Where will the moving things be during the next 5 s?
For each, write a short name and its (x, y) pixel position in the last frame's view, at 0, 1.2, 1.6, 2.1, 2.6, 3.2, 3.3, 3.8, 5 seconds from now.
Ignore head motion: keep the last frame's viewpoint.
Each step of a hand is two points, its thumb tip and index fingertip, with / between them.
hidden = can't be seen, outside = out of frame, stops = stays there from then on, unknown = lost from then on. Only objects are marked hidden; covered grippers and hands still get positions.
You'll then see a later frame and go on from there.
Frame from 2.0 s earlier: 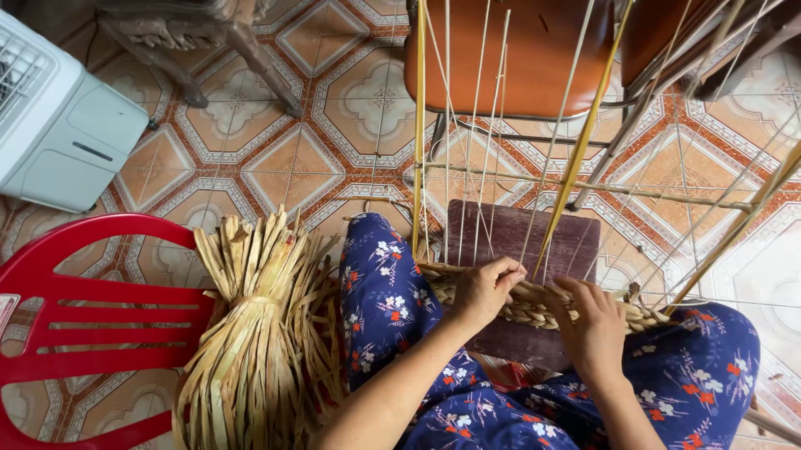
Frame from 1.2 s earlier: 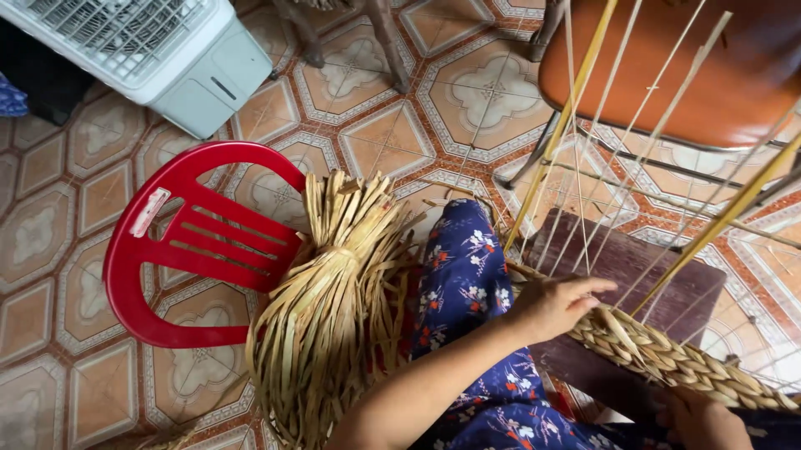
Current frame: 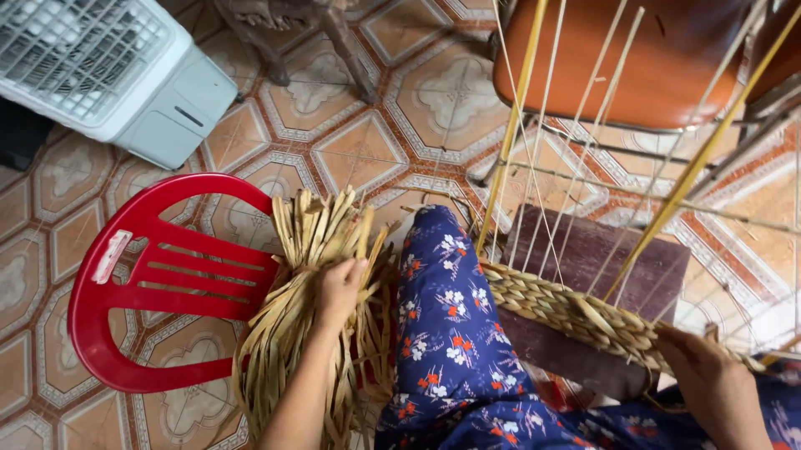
yellow weaving frame with braided straw panel: (636, 256) (634, 257) (632, 256) (639, 254) (635, 250) (640, 255) (642, 252) (641, 236) (630, 250)
dried straw strand: (363, 240) (690, 410) (720, 370) (717, 355) (708, 350) (741, 372) (737, 367) (692, 324) (709, 378)
left hand: (365, 263)/(367, 268) (582, 298)/(581, 288) (588, 295)/(585, 290) (579, 308)/(577, 303) (589, 297)/(583, 292) (594, 315)/(589, 312) (595, 306)/(586, 306) (588, 302)/(588, 299) (590, 299)/(591, 294)
right hand: (661, 352)/(661, 335) outside (616, 320)/(620, 310) (594, 308)/(601, 294) (598, 334)/(611, 326) (637, 324)/(633, 312) (632, 325)/(632, 309) (611, 311)/(610, 302) (618, 289)/(611, 272)

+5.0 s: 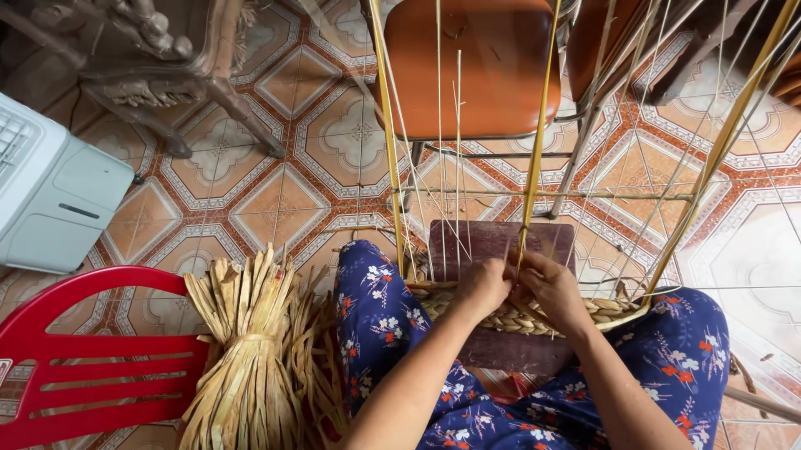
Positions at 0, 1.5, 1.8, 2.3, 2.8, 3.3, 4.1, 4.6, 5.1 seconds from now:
yellow weaving frame with braided straw panel: (524, 231) (525, 229) (526, 230) (523, 225) (523, 218) (522, 214) (522, 230) (526, 228) (515, 230)
dried straw strand: (613, 323) (628, 307) (639, 317) (609, 301) (603, 308) (632, 311) (599, 307) (633, 309) hidden
left hand: (508, 283)/(508, 278) (518, 292)/(524, 288) (522, 291)/(520, 297) (507, 293)/(518, 285) (509, 290)/(521, 288) (522, 290)/(532, 288) (528, 278)/(527, 280) (531, 285)/(534, 285) (535, 286)/(537, 286)
right hand: (523, 269)/(514, 255) (536, 301)/(541, 294) (553, 294)/(555, 287) (532, 287)/(528, 275) (578, 304)/(566, 302) (542, 309)/(543, 291) (553, 330)/(551, 320) (555, 299)/(555, 279) (572, 293)/(561, 282)

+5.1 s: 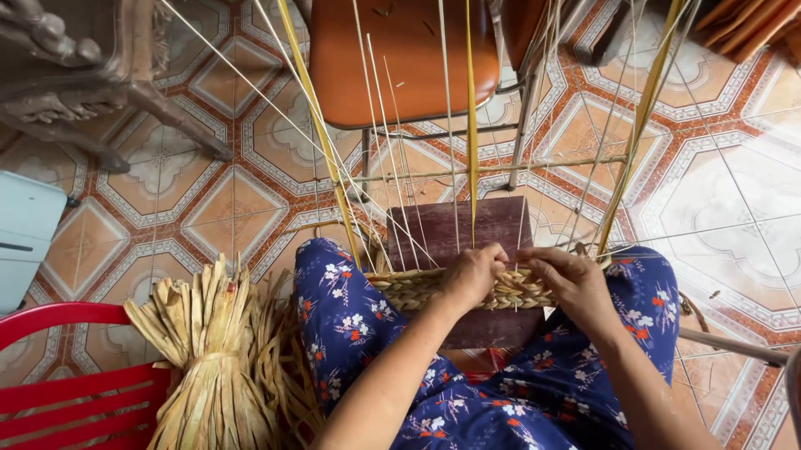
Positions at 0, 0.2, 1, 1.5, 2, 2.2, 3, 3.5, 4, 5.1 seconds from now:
yellow weaving frame with braided straw panel: (473, 210) (477, 208) (478, 219) (481, 218) (481, 213) (490, 209) (497, 208) (495, 207) (490, 213) (476, 220)
dried straw strand: hidden hidden hidden hidden hidden hidden hidden (262, 326) (189, 277) (560, 276)
left hand: (500, 263)/(502, 263) (507, 269)/(515, 267) (509, 270)/(506, 264) (508, 264)/(502, 274) (460, 285)/(460, 265) (299, 316)/(296, 302) (269, 341)/(265, 340) (268, 336)/(265, 344) (194, 283)/(201, 269) (492, 289)/(494, 281)
right hand: (532, 265)/(522, 256) (532, 275)/(538, 264) (596, 280)/(610, 287) (541, 313)/(543, 305) (552, 271)/(558, 269) (556, 270)/(562, 264) (563, 269)/(570, 267) (558, 270)/(563, 268) (558, 266)/(564, 267) (673, 289)/(672, 283)

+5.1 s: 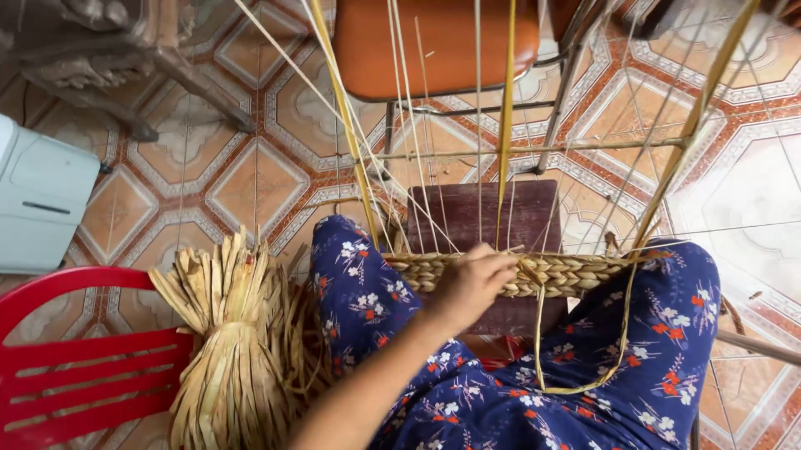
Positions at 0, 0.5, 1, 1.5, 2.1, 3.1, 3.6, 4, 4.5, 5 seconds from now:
yellow weaving frame with braided straw panel: (501, 198) (492, 195) (493, 195) (496, 198) (495, 195) (498, 197) (496, 200) (506, 199) (503, 199) (520, 208)
dried straw strand: (588, 259) (664, 290) (656, 282) (641, 282) (660, 274) (636, 298) (638, 292) (640, 298) (710, 316) hidden
left hand: (514, 270)/(516, 262) (520, 253)/(517, 250) (517, 265)/(516, 258) (527, 241)/(520, 239) (527, 248)/(523, 248) (537, 251)/(539, 254) (552, 246)/(548, 252) (551, 247)/(550, 252) (372, 243)/(358, 225) (338, 257)/(333, 233)
right hand: (717, 277)/(716, 271) (546, 257)/(547, 247) (529, 256)/(528, 241) (541, 287)/(549, 278) (570, 263)/(557, 244) (629, 251)/(621, 226) (728, 252)/(755, 231) unknown

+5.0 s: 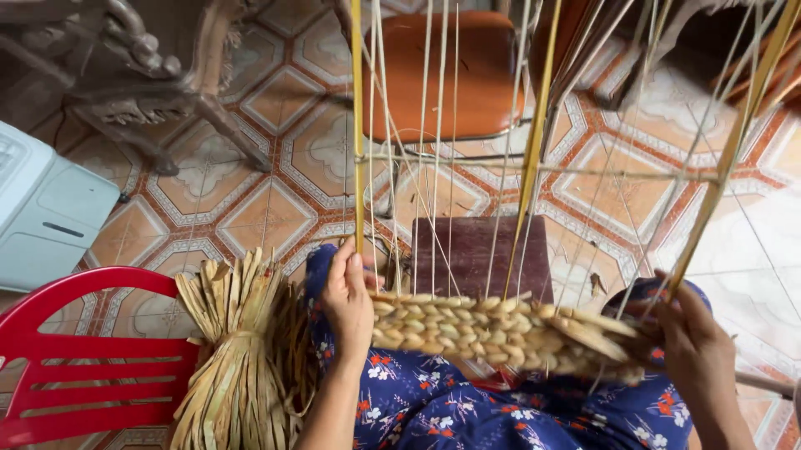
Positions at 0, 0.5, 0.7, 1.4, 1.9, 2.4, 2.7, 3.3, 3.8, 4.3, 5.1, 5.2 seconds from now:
yellow weaving frame with braided straw panel: (521, 225) (501, 234) (509, 243) (502, 250) (497, 249) (498, 253) (501, 254) (498, 254) (498, 253) (496, 260) stops
left hand: (357, 258)/(354, 237) (357, 275)/(360, 259) (368, 265)/(370, 250) (379, 278)/(375, 258) (530, 318)/(539, 304) (547, 315)/(544, 310) (560, 339)/(562, 338) (554, 336)/(550, 336) (551, 337)/(555, 333) (557, 344)/(565, 342) (558, 331)/(552, 302) (561, 336)/(560, 310)
right hand: (662, 304)/(656, 275) (640, 333)/(640, 301) (648, 322)/(649, 292) (635, 316)/(635, 298) (609, 355)/(608, 341) (606, 368)/(593, 355) (611, 332)/(606, 316) (582, 337)/(577, 329) (651, 317)/(638, 316) (629, 335)/(617, 313) (623, 380)/(637, 374) (631, 388)/(643, 382)

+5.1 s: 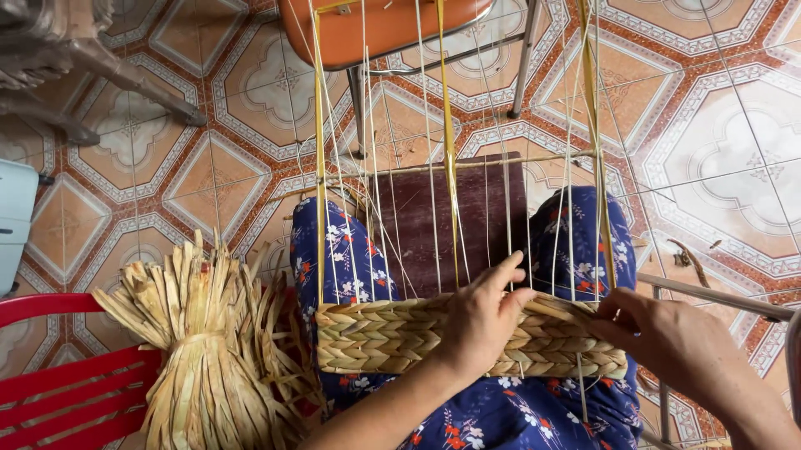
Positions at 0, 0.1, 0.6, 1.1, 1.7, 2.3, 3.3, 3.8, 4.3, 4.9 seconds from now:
left hand: (527, 286)/(518, 255) (531, 290)/(528, 260) (516, 286)/(529, 270) (542, 291)/(545, 288) (541, 298)/(540, 296) (555, 304)/(561, 300) (559, 295)/(557, 289) (563, 304)/(562, 304) (558, 301)/(560, 300) (576, 289)/(583, 296)
right hand: (600, 324)/(614, 312) (610, 330)/(621, 318) (571, 325)/(578, 307) (589, 321)/(581, 307) (565, 289)/(563, 267) (608, 291)/(602, 272) (607, 331)/(609, 312) (595, 304)/(592, 300) (696, 275)/(684, 285) (630, 316)/(624, 301)

